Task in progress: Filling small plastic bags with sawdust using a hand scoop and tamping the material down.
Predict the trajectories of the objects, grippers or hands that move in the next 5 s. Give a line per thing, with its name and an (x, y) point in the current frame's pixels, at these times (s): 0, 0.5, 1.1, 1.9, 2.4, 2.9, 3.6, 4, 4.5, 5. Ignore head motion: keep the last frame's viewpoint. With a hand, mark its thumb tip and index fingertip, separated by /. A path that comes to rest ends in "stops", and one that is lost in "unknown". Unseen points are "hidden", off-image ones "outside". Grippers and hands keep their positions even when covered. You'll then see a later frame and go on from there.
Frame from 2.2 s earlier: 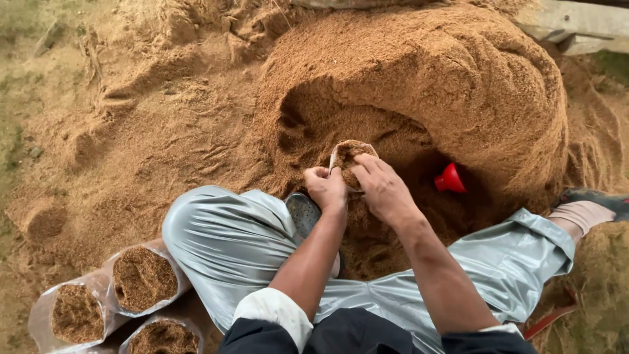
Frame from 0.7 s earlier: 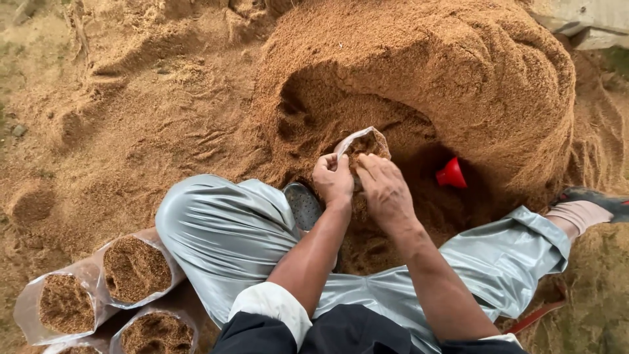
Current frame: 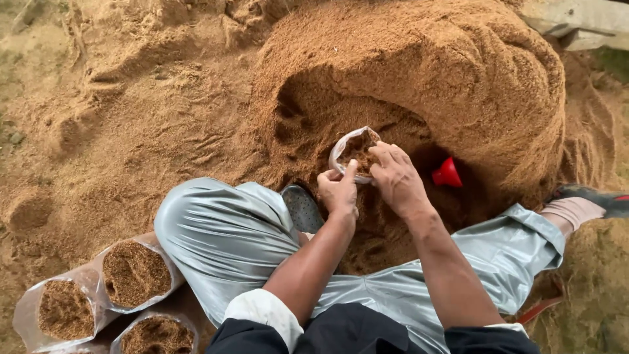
left hand: (351, 163)/(337, 173) (348, 169)/(343, 163) (350, 165)/(344, 165) (356, 172)/(343, 176) (347, 167)/(341, 167) (343, 166)/(337, 166) (346, 171)/(340, 169) (339, 168)/(332, 167) stops
right hand: (373, 181)/(375, 171) (367, 183)/(359, 166) (379, 171)/(383, 174) (379, 180)/(380, 173) (364, 189)/(356, 161) (367, 199)/(355, 161) (362, 185)/(356, 178) (366, 194)/(358, 163) (362, 181)/(367, 179) (439, 157)/(442, 159)

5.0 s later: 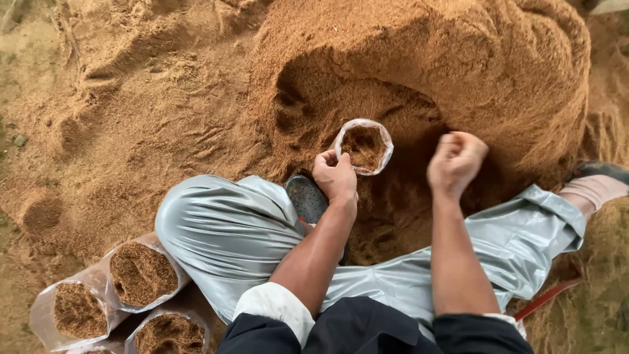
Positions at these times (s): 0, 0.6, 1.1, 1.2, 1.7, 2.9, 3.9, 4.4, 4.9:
clear plastic bag of sawdust: (364, 148) (359, 151) (361, 148) (362, 149) (368, 145) (375, 144) (361, 144) (377, 141) (367, 145)
red plastic scoop: (454, 157) (452, 154) (414, 187) (410, 177) (416, 155) (435, 135) (424, 166) stops
left hand: (344, 158)/(337, 154) (341, 158)/(334, 156) (344, 156)/(336, 154) (345, 156)/(337, 155) (355, 147)/(342, 150) (358, 146)/(347, 147) (347, 153)/(337, 151) (358, 153)/(349, 146) (346, 156)/(342, 146)
right hand: (447, 139)/(450, 141) (460, 151)/(454, 164) (416, 176)/(425, 189) (414, 163)/(421, 180) (426, 147)/(427, 155) (436, 144)/(455, 140) (373, 176)/(365, 144) (385, 159)/(386, 163) (377, 168)/(361, 149)

